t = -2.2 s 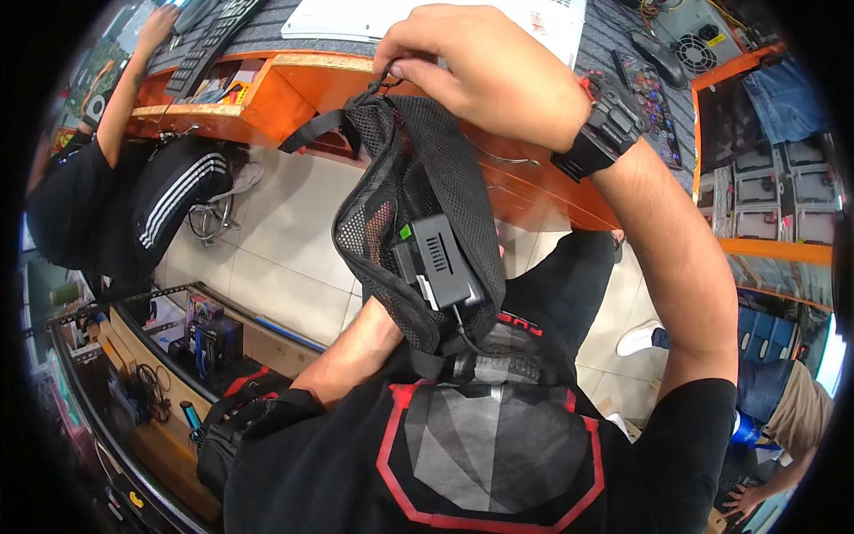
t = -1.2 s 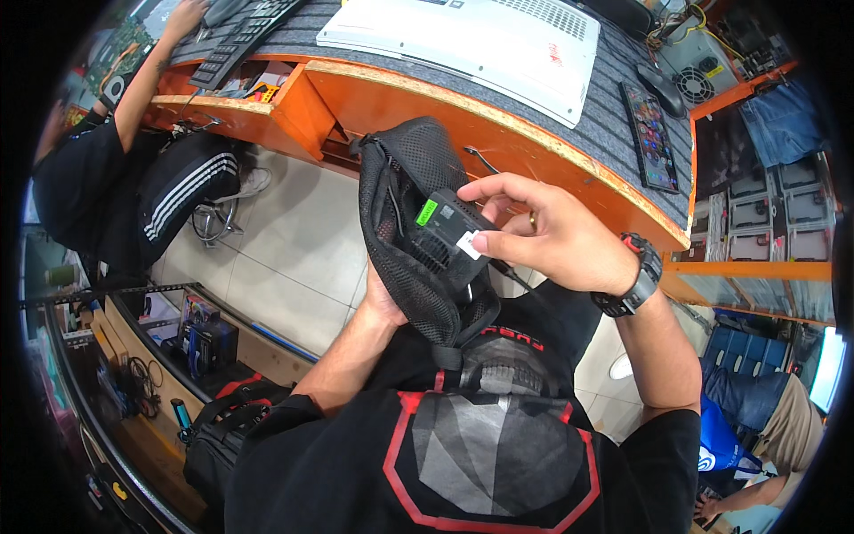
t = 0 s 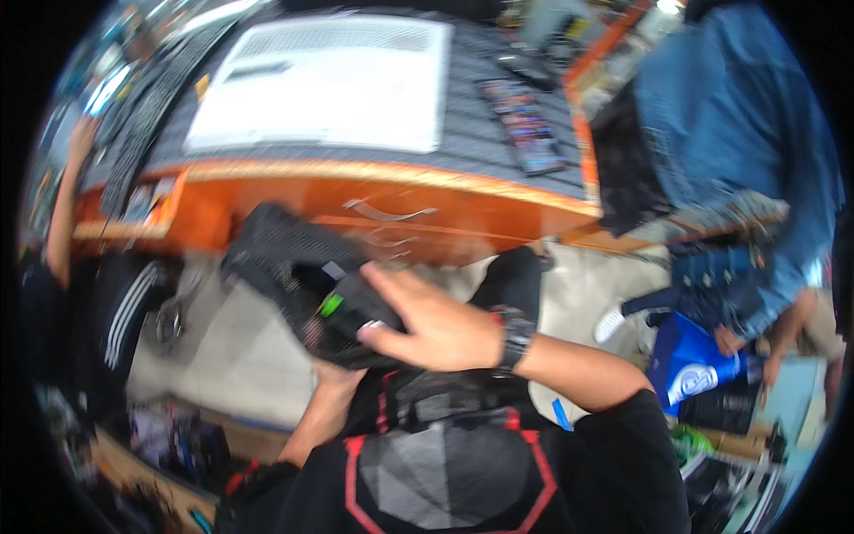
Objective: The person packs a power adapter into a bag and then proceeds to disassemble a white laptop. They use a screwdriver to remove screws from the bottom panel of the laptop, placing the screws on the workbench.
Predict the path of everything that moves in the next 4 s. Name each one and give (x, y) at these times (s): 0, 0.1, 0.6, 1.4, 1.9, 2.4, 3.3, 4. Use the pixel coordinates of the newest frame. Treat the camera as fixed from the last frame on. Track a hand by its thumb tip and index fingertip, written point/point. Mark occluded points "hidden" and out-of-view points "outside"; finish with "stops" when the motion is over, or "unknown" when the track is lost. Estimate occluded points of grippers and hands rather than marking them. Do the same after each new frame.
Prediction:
black mesh bag with straps: (300, 280) (299, 279) (314, 237) (545, 295) (371, 299) (311, 318) (327, 319) (282, 281)
black power adapter with green label: (354, 307) (358, 304) (383, 291) (572, 291) (478, 342) (381, 331) (368, 293) (376, 297)
left hand: (304, 318)/(340, 281) (294, 319)/(333, 280) (292, 273)/(332, 241) (476, 373)/(505, 336) (288, 326)/(304, 294) (289, 339)/(268, 311) (373, 375)/(371, 358) (300, 340)/(299, 342)
right hand: (370, 337)/(373, 269) (368, 335)/(373, 267) (390, 333)/(379, 229) (542, 316)/(525, 302) (491, 369)/(459, 288) (408, 342)/(352, 301) (401, 306)/(341, 268) (402, 297)/(353, 274)

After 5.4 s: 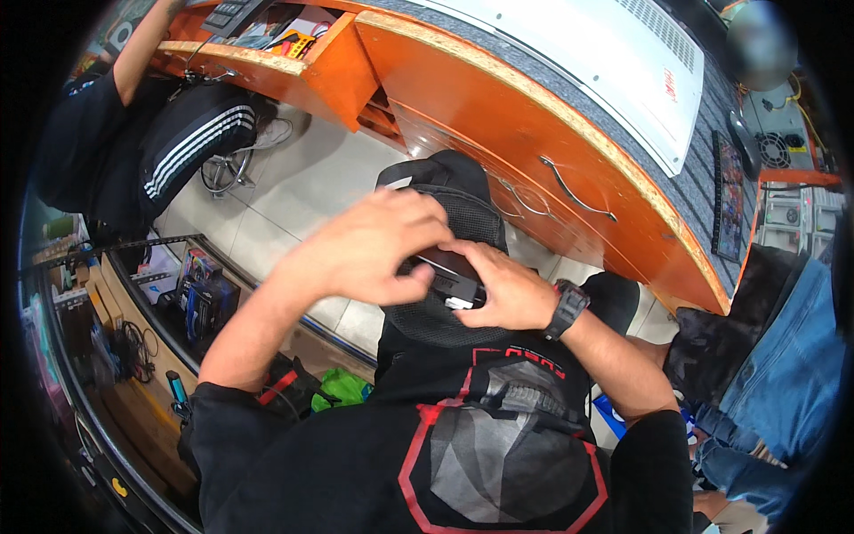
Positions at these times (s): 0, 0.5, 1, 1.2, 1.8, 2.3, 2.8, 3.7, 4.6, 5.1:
black mesh bag with straps: (447, 247) (447, 247) (457, 248) (457, 248) (493, 307) (462, 339) (458, 316) (473, 289) (456, 310) (475, 309)
black power adapter with green label: (447, 276) (458, 290) (460, 285) (459, 287) (469, 267) (488, 279) (501, 267) (519, 293) (441, 287) (440, 293)
left hand: (417, 273)/(437, 245) (445, 329)/(477, 262) (443, 319)/(475, 257) (442, 318)/(471, 258) (445, 305)/(467, 219) (468, 316)/(473, 242) (417, 338)/(421, 285) (402, 256)/(399, 251) (477, 250)/(478, 245) (483, 294)/(496, 274)
right hand: (459, 313)/(448, 243) (494, 264)/(498, 257) (516, 258)/(517, 263) (516, 258)/(517, 261) (536, 299)/(513, 275) (513, 346)/(515, 242) (506, 291)/(513, 232) (539, 344)/(509, 241) (450, 294)/(461, 266) (528, 271)/(528, 242)

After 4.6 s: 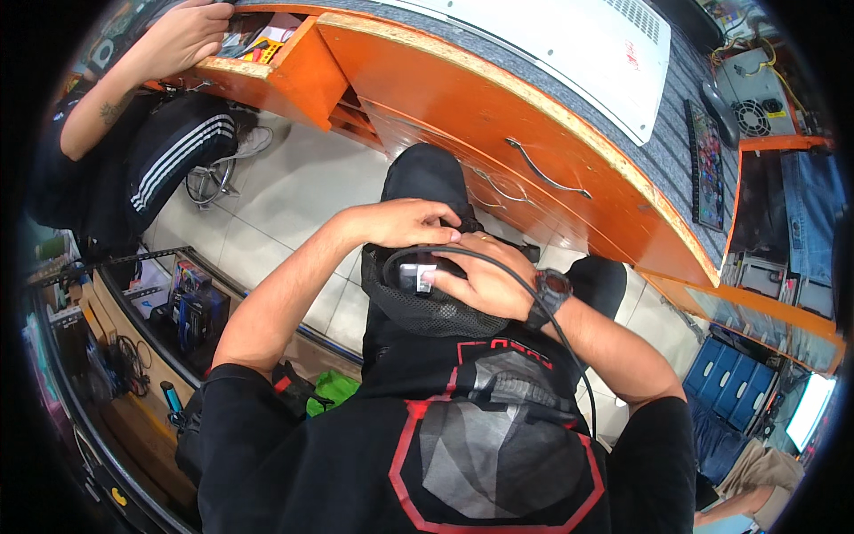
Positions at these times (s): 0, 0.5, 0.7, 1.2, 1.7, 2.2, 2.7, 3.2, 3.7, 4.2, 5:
black mesh bag with straps: (434, 296) (448, 294) (451, 294) (459, 296) (458, 297) (469, 294) (476, 287) (460, 277) (456, 274) (455, 289) (453, 288)
black power adapter with green label: (420, 276) (420, 282) (421, 278) (419, 279) (427, 279) hidden hidden hidden (407, 247) (410, 299) (416, 286)
left hand: (455, 238)/(457, 234) (462, 281)/(476, 262) (465, 273)/(477, 264) (509, 281)/(507, 272) (512, 262)/(504, 258) (497, 255)/(485, 254) (448, 247)/(434, 238) (388, 278)/(380, 266) (383, 269)/(384, 244) (406, 329)/(405, 295) (406, 296)/(394, 288)
right hand: (429, 281)/(440, 255) (508, 256)/(506, 227) (526, 292)/(515, 273) (540, 283)/(531, 263) (539, 279)/(536, 260) (550, 286)/(551, 276) (541, 275)/(544, 269) (536, 298)/(534, 283) (506, 280)/(503, 260) (528, 328)/(505, 312) (534, 328)/(527, 316)

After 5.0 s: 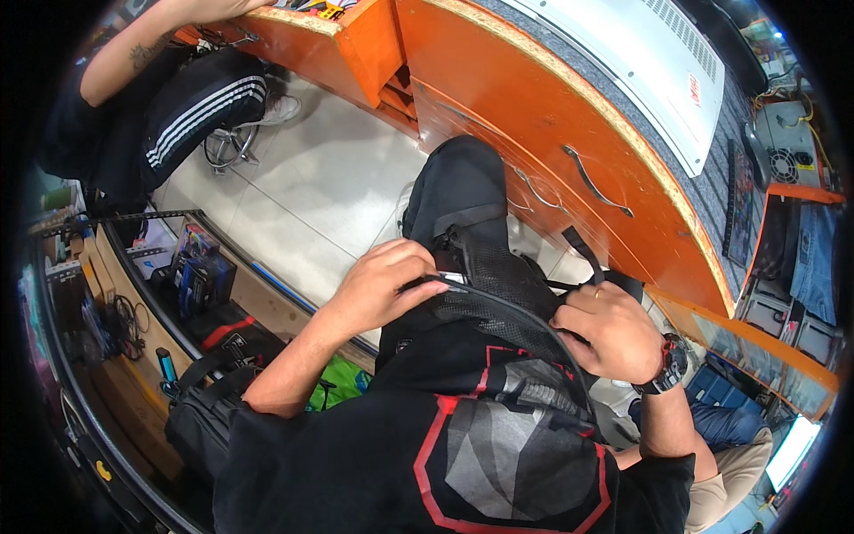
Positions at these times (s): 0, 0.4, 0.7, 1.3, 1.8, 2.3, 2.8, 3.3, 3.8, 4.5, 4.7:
black mesh bag with straps: (491, 287) (478, 289) (486, 289) (499, 304) (488, 294) (473, 285) (488, 281) (492, 284) (484, 284) stops
left hand: (439, 289)/(429, 280) (439, 270)/(445, 254) (442, 302)/(463, 280) (456, 350)/(448, 334) (414, 291)/(408, 279) (430, 279)/(423, 272) (434, 280)/(439, 272) (453, 282)/(452, 269) (458, 270)/(452, 264) (451, 303)/(450, 288) (451, 286)/(447, 277)
right hand: (565, 336)/(562, 324) (499, 295)/(512, 273) (511, 327)/(518, 317) (509, 368)/(503, 350) (515, 359)/(509, 346) (497, 313)/(504, 287) (507, 331)/(499, 311) (483, 335)/(484, 324) (477, 302)/(475, 277) (467, 319)/(482, 299) (479, 317)/(495, 307)

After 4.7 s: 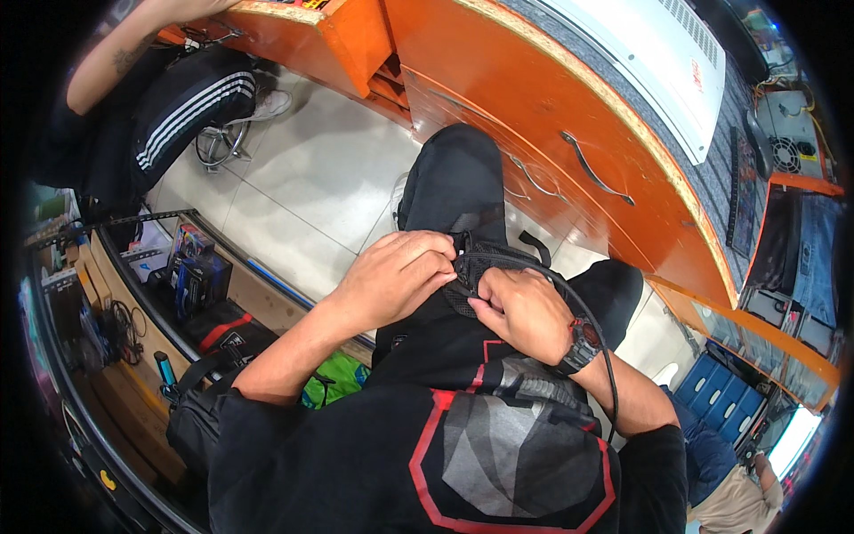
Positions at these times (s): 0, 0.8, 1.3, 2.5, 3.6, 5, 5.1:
black mesh bag with straps: (480, 276) (488, 280) (489, 276) (487, 279) (556, 328) (787, 422) (794, 426)
left hand: (447, 279)/(443, 270) (462, 324)/(455, 308) (457, 288)/(446, 287) (461, 249)/(469, 233) (578, 282)/(545, 305) (686, 263)/(665, 276) (694, 266)/(673, 279)
right hand: (477, 310)/(493, 299) (485, 326)/(490, 311) (485, 313)/(499, 304) (516, 242)/(500, 243) (569, 377)/(590, 353) unknown

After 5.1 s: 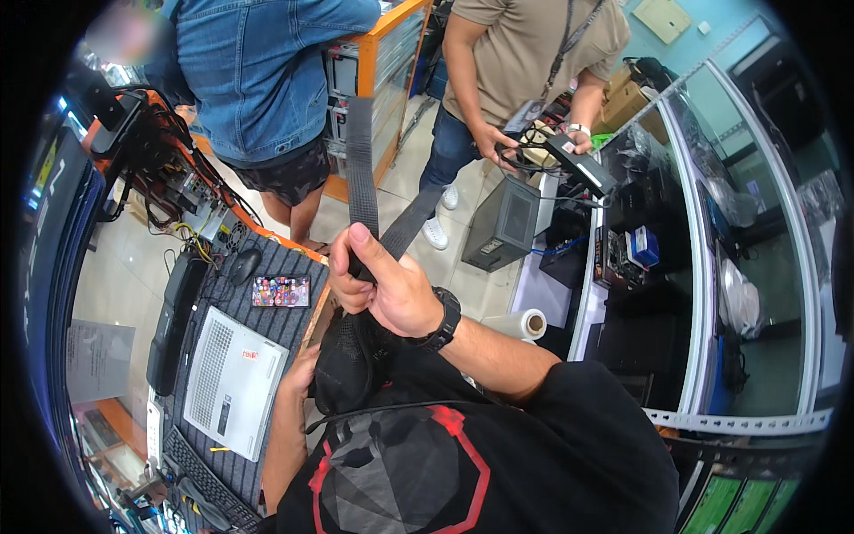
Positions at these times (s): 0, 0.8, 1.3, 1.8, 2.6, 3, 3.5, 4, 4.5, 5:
black mesh bag with straps: (350, 360) (386, 391) (480, 370) (473, 353) (446, 390) (447, 401) (472, 288) (427, 229) (372, 300) (333, 278)
left hand: (326, 351)/(336, 345) (379, 329)/(388, 332) (436, 338)/(434, 345) (404, 330)/(403, 338) (430, 339)/(427, 343) (405, 324)/(407, 337) (297, 283)/(322, 304) (257, 300)/(308, 332) (260, 303)/(310, 312) (214, 312)/(209, 295)
right hand: (363, 225)/(341, 272) (452, 313)/(403, 292) (626, 337)/(610, 304) (550, 351)/(492, 322) (552, 379)/(530, 338) (548, 379)/(515, 337) (645, 220)/(623, 179) (520, 142)/(501, 138) (428, 171)/(408, 165) (468, 116)/(442, 135)

